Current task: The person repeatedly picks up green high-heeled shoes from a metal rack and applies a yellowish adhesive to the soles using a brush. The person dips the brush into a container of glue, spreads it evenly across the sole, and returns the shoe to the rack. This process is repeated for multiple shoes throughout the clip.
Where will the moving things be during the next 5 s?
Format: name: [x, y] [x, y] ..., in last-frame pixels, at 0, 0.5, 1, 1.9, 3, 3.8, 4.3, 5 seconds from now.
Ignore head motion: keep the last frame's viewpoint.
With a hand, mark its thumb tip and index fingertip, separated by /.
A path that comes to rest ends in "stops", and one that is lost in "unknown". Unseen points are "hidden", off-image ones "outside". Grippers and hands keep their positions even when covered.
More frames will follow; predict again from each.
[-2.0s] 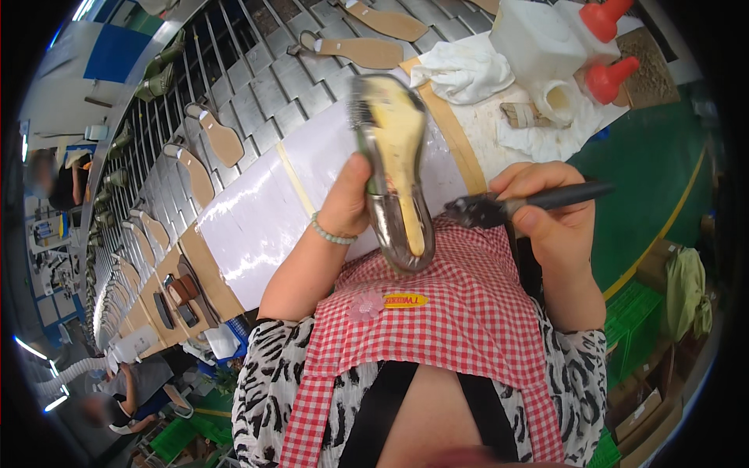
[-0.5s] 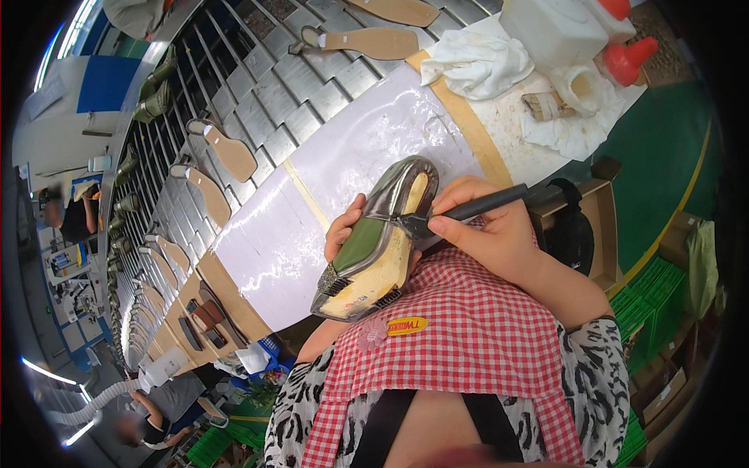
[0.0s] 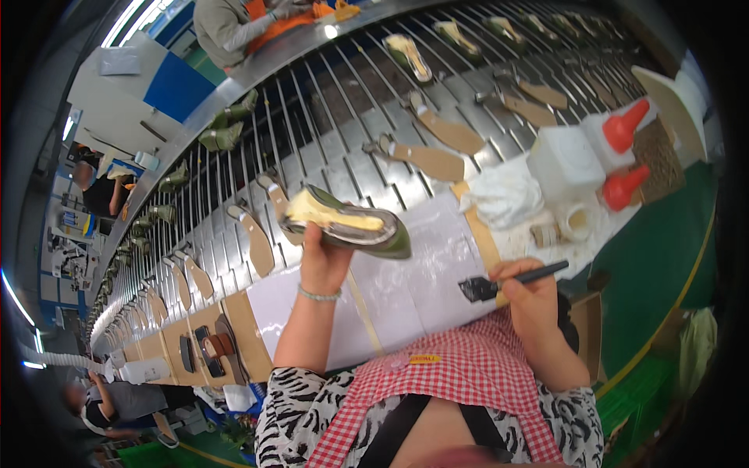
black glue brush: [513, 280] [517, 249] [511, 234] [585, 272] [596, 227] [594, 229] [603, 257] [477, 382]
green high-heeled shoe: [345, 222] [333, 64] [366, 85] stops
green high-heeled shoe: hidden [280, 86] [301, 120] [329, 272] [349, 269] [378, 305] [416, 328] [425, 333]
left hand: [305, 226]/[328, 197] [339, 67]/[329, 52] [307, 108]/[285, 95] [312, 223]/[314, 225] [355, 286]/[346, 250] [417, 323]/[391, 267] [445, 331]/[407, 292] [443, 330]/[415, 301]
right hand: [501, 286]/[504, 273] [505, 259]/[510, 246] [505, 239]/[504, 232] [571, 282]/[573, 268] [590, 235]/[595, 228] [611, 230]/[603, 232] [622, 263]/[609, 255] [452, 387]/[459, 377]

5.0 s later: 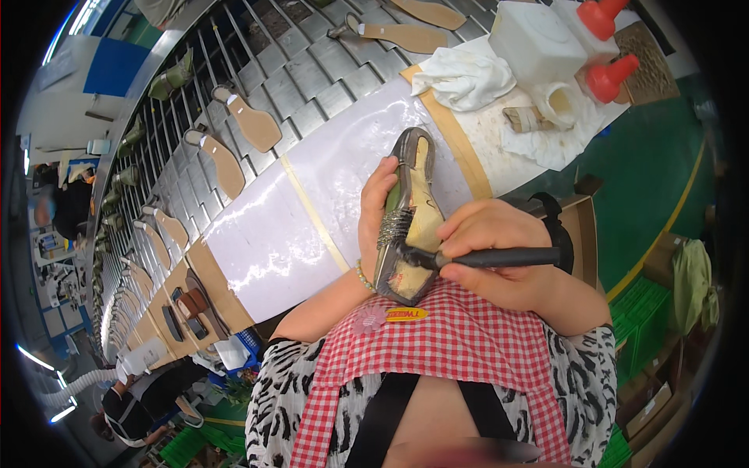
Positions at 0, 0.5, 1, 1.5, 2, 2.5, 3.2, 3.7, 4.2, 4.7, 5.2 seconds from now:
black glue brush: [480, 257] [523, 185] [499, 212] [508, 237] [606, 113] [600, 112] [591, 112] [502, 225] [484, 266] [524, 201] [461, 189]
green high-heeled shoe: [408, 216] [357, 168] [415, 207] [419, 212] [377, 196] [351, 195] [366, 193] [408, 198] [410, 208] [323, 169] [367, 236]
left hand: [428, 212]/[390, 176] [379, 208]/[373, 164] [415, 270]/[434, 199] [421, 278]/[444, 210] [368, 206]/[385, 180] [335, 197]/[358, 168] [325, 166]/[379, 165] [386, 172]/[409, 161] [391, 186]/[412, 174] [328, 197]/[318, 157] [402, 242]/[357, 201]
right hand: [451, 268]/[457, 252] [533, 189]/[520, 164] [465, 223]/[475, 200] [474, 248]/[482, 231] [593, 117]/[601, 109] [591, 111]/[591, 105] [609, 119]/[600, 117] [480, 245]/[483, 221] [459, 279]/[461, 264] [517, 213]/[518, 182] [445, 197]/[444, 181]

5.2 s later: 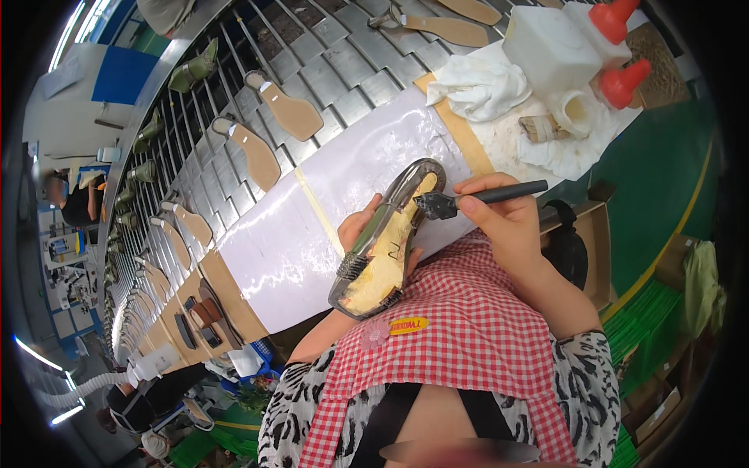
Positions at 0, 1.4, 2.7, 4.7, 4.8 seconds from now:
black glue brush: [480, 198] [539, 206] [526, 106] [604, 129] [605, 130]
green high-heeled shoe: [386, 240] [231, 82] [287, 11] stops
green high-heeled shoe: [194, 70] [194, 70] [181, 79] [352, 238] [357, 239]
left hand: [421, 247]/[378, 207] [214, 90]/[217, 69] [192, 86]/[191, 91] [384, 236]/[335, 190] [389, 235]/[341, 191]
right hand: [465, 205]/[464, 189] [531, 217]/[527, 193] [517, 111]/[524, 102] [620, 134]/[610, 135] [623, 137]/[612, 134]

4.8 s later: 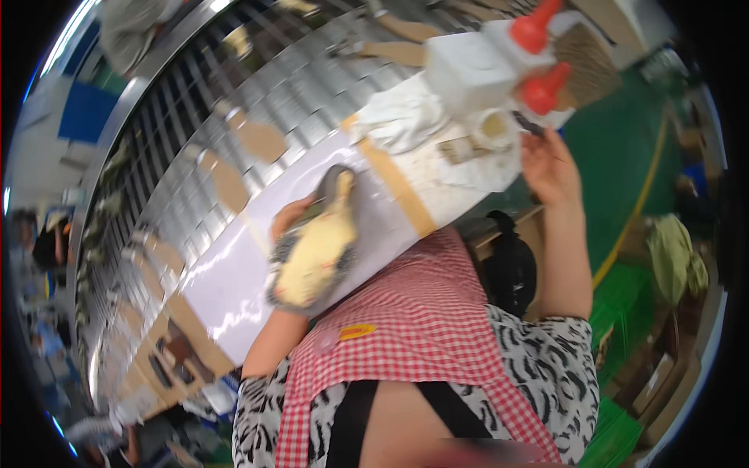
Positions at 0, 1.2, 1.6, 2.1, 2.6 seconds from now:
black glue brush: [529, 125] [429, 234] [415, 210] [418, 246] [528, 148]
green high-heeled shoe: [315, 240] [323, 244] [335, 246] [344, 255] [342, 242]
left hand: [343, 241]/[298, 206] [345, 236]/[325, 195] [321, 293]/[361, 222] [333, 303]/[370, 233] [324, 276]/[351, 227]
right hand: [547, 127]/[536, 127] [420, 254]/[419, 231] [415, 213]/[408, 201] [386, 267]/[388, 249] [512, 151]/[516, 138]

